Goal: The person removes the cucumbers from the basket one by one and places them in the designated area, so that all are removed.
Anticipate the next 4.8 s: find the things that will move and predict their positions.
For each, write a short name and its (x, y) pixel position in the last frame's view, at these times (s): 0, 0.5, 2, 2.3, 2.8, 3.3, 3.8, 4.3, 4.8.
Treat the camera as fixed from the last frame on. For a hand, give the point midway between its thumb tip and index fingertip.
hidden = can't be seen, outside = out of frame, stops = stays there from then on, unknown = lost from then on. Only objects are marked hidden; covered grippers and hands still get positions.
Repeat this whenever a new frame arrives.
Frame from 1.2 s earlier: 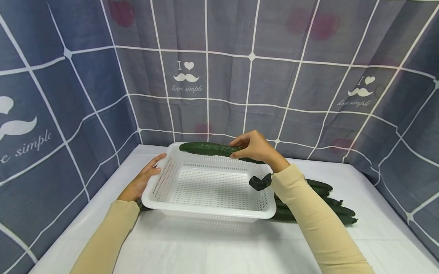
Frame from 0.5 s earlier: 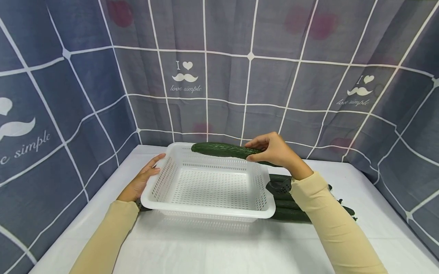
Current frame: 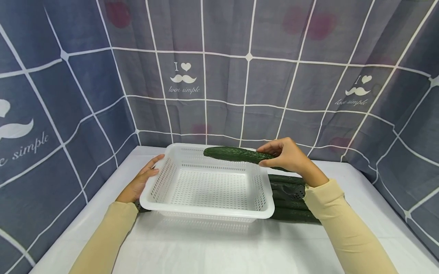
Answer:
dark green cucumber: (246, 156) (258, 163) (289, 187) (295, 192) (304, 198) (313, 204) (310, 211) (302, 217) (299, 220)
right hand: (257, 159) (269, 167) (302, 192) (309, 197) (317, 201) (328, 207) (329, 216) (318, 224) (314, 228)

